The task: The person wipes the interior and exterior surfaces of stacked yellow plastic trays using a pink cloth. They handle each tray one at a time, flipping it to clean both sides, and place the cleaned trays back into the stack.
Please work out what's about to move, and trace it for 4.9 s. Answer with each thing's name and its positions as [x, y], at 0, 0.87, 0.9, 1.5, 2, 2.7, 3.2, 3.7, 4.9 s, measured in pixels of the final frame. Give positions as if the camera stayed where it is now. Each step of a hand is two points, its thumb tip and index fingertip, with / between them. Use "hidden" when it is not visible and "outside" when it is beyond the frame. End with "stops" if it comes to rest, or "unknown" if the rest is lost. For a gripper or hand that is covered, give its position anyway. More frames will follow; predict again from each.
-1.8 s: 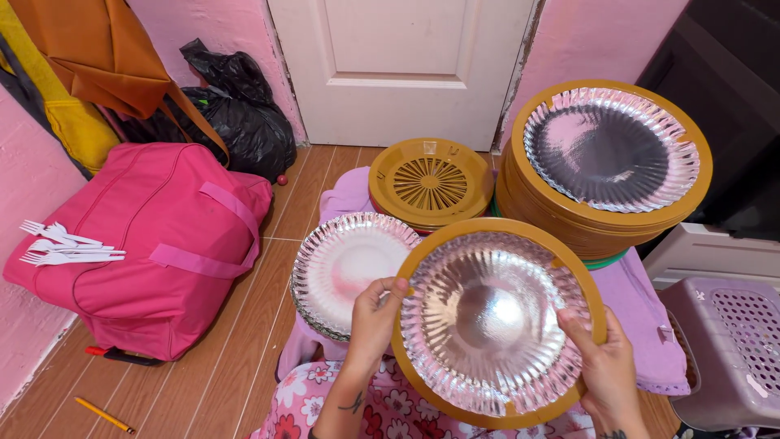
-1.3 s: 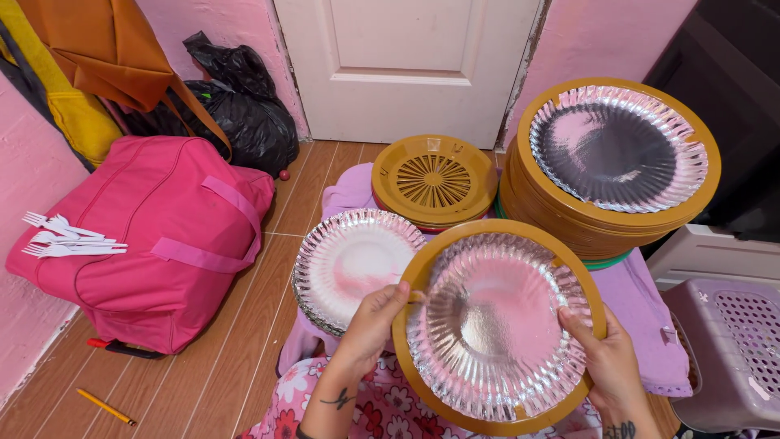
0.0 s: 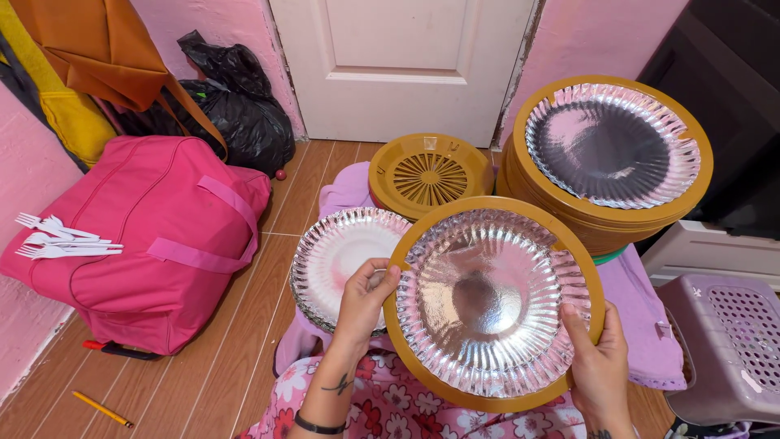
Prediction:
yellow plastic tray: [494, 304] [476, 348] [473, 351] [451, 276] [448, 277] [405, 245] [425, 238] [381, 205] [437, 252]
silver foil plate: [492, 302] [477, 352] [475, 354] [474, 288] [476, 280] [419, 285] [439, 274] [396, 245] [341, 275]
pink cloth: hidden [581, 304] [581, 304] [581, 304] [581, 304] [527, 290] [393, 273] [481, 301] [532, 264]
left hand: [396, 271]/[402, 269] [419, 285]/[422, 271] [424, 288]/[426, 272] [379, 258]/[398, 264] [383, 271]/[393, 268] [353, 276]/[358, 269] [368, 266]/[375, 269] [325, 250]/[325, 246] [360, 255]/[379, 238]
right hand: [571, 310]/[574, 295] [541, 316]/[543, 301] [538, 317]/[540, 301] [521, 325]/[527, 304] [535, 305]/[532, 295] [534, 303]/[549, 275] [404, 303]/[399, 270] [489, 291]/[475, 270] [541, 251]/[542, 220]

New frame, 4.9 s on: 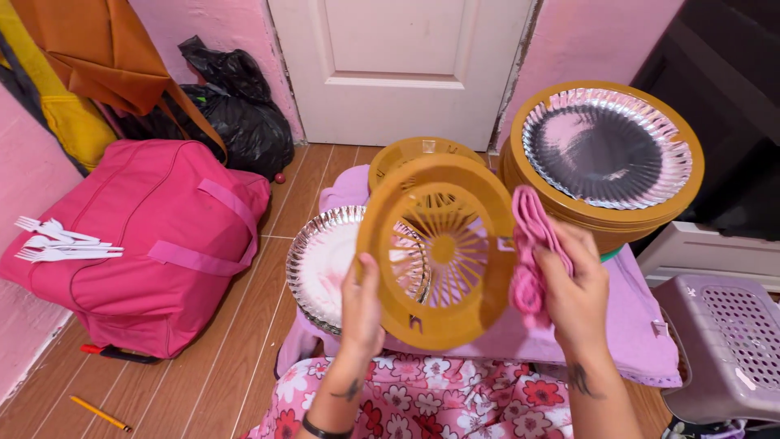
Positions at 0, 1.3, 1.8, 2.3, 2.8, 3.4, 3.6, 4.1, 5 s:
yellow plastic tray: [439, 250] [497, 291] [484, 257] [439, 239] [432, 233] [424, 220] [426, 216] [397, 213] [420, 230]
pink cloth: [534, 254] [438, 227] [390, 301] [440, 307] [469, 321] [486, 286] [448, 297] [448, 295] [497, 284]
left hand: [363, 253]/[382, 237] [407, 275]/[422, 281] [358, 268]/[401, 251] [361, 251]/[388, 237] [347, 245]/[377, 236] [372, 271]/[413, 255] [383, 266]/[418, 256] [360, 272]/[401, 252] [361, 266]/[392, 249]
right hand: [542, 249]/[543, 218] [428, 242]/[445, 214] [388, 327]/[391, 291] [435, 326]/[443, 304] [470, 330]/[458, 300] [491, 313]/[474, 282] [449, 328]/[444, 289] [439, 328]/[429, 285] [483, 304]/[470, 279]

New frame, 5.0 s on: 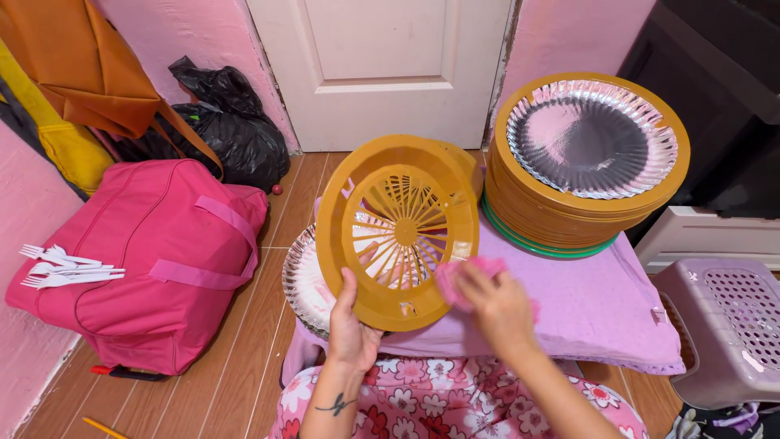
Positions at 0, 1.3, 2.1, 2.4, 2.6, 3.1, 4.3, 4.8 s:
yellow plastic tray: [402, 232] [392, 224] [457, 259] [408, 230] [428, 233] [431, 248] [407, 232] [431, 247]
pink cloth: [468, 280] [453, 274] [419, 230] [434, 287] [463, 235] [445, 258] [458, 282] [451, 259]
left hand: [344, 272]/[376, 253] [357, 285]/[387, 260] [433, 327]/[423, 291] [389, 308]/[385, 276] [410, 315]/[421, 290] [425, 326]/[433, 299] [399, 312]/[386, 273] [424, 328]/[435, 304]
right hand: [472, 300]/[457, 277] [461, 295]/[444, 264] [430, 257]/[416, 227] [446, 295]/[425, 281] [472, 263]/[466, 225] [458, 277]/[445, 243] [466, 297]/[443, 279] [462, 276]/[448, 245]

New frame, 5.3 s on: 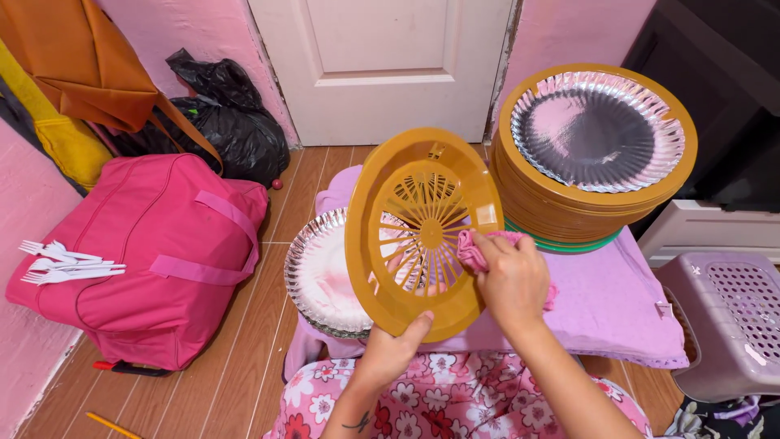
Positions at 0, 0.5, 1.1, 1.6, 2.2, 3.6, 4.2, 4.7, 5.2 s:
yellow plastic tray: [428, 233] [449, 244] [413, 230] [408, 224] [438, 239] [410, 222] [386, 229] [401, 221] [407, 245]
pink cloth: [481, 248] [494, 198] [449, 295] [463, 296] [527, 318] [446, 300] [472, 298] [423, 311] [498, 231]
left hand: [425, 316]/[430, 293] [440, 326]/[442, 303] [406, 313]/[384, 264] [399, 292]/[404, 271] [343, 257]/[352, 240] [325, 255]/[350, 236] [307, 268]/[331, 251] [327, 269]/[345, 256] [309, 267]/[331, 262]
right hand: [478, 273]/[468, 240] [498, 213]/[495, 185] [461, 317]/[436, 297] [472, 327]/[456, 288] [517, 276]/[514, 273] [421, 335]/[400, 311] [469, 324]/[450, 295] [414, 344]/[391, 312] [501, 247]/[495, 222]

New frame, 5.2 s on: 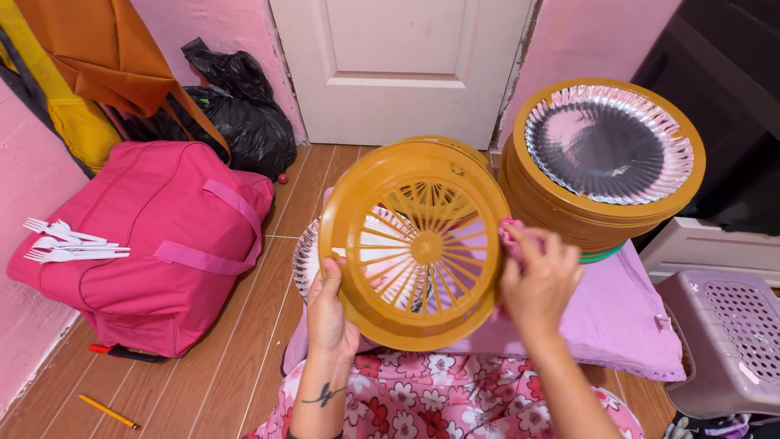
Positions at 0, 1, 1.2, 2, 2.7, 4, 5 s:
yellow plastic tray: [420, 246] [475, 297] [477, 295] [459, 265] [442, 257] [456, 266] [414, 227]
pink cloth: [511, 239] [501, 235] [460, 226] [468, 269] [508, 251] [527, 223] [515, 323]
left hand: [323, 262]/[344, 258] [394, 281]/[415, 291] [404, 280]/[426, 289] [375, 270]/[396, 276] [355, 272]/[375, 275] [365, 272]/[377, 259] [300, 254]/[309, 235]
right hand: [513, 255]/[509, 230] [488, 221]/[491, 205] [455, 246]/[461, 226] [466, 285]/[465, 264] [498, 255]/[501, 237] [528, 227]/[530, 211] [516, 255]/[498, 240]

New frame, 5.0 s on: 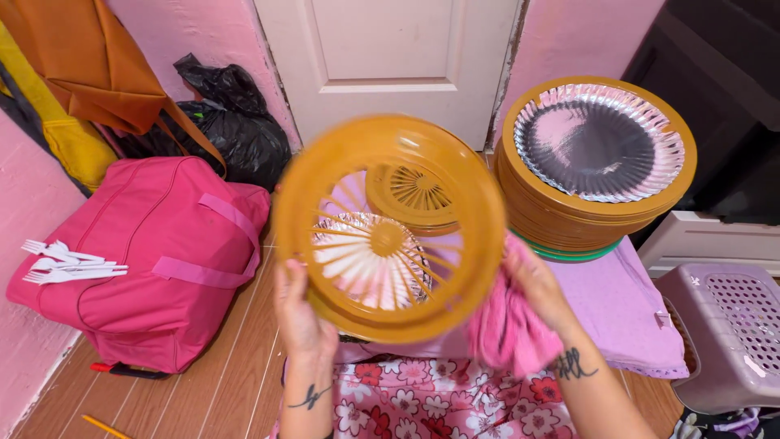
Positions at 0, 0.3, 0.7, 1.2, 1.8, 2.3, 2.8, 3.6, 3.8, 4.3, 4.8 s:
yellow plastic tray: [389, 232] [447, 223] [404, 220] [387, 219] [425, 212] [429, 172] [417, 173] stops
pink cloth: [509, 322] [494, 300] [452, 292] [455, 275] [468, 309] [532, 299] [518, 297] [520, 294] [567, 282] [451, 201] [494, 272]
yellow plastic tray: [598, 148] [598, 148] [598, 148] [598, 148] [598, 148] [598, 148] [598, 148] [553, 134] [465, 200] [453, 261] [416, 253]
silver foil plate: [598, 143] [598, 143] [598, 143] [598, 143] [598, 143] [598, 143] [598, 143] [556, 131] [466, 199] [456, 263] [420, 253]
left hand: [290, 261]/[300, 242] [386, 285]/[376, 251] [352, 282]/[385, 260] [355, 280]/[380, 255] [384, 249]/[407, 240] [410, 186]/[396, 197] [481, 161]/[460, 173] [472, 156]/[444, 141] [376, 204]/[392, 188] [392, 262]/[403, 245] [346, 261]/[366, 257]
right hand: [507, 253]/[490, 238] [479, 308]/[481, 283] [456, 313]/[437, 283] [452, 300]/[441, 270] [472, 313]/[465, 273] [536, 286]/[544, 266] [516, 297]/[535, 269] [517, 294]/[533, 270] [564, 276]/[595, 255] [452, 219]/[459, 189] [503, 297]/[487, 268]

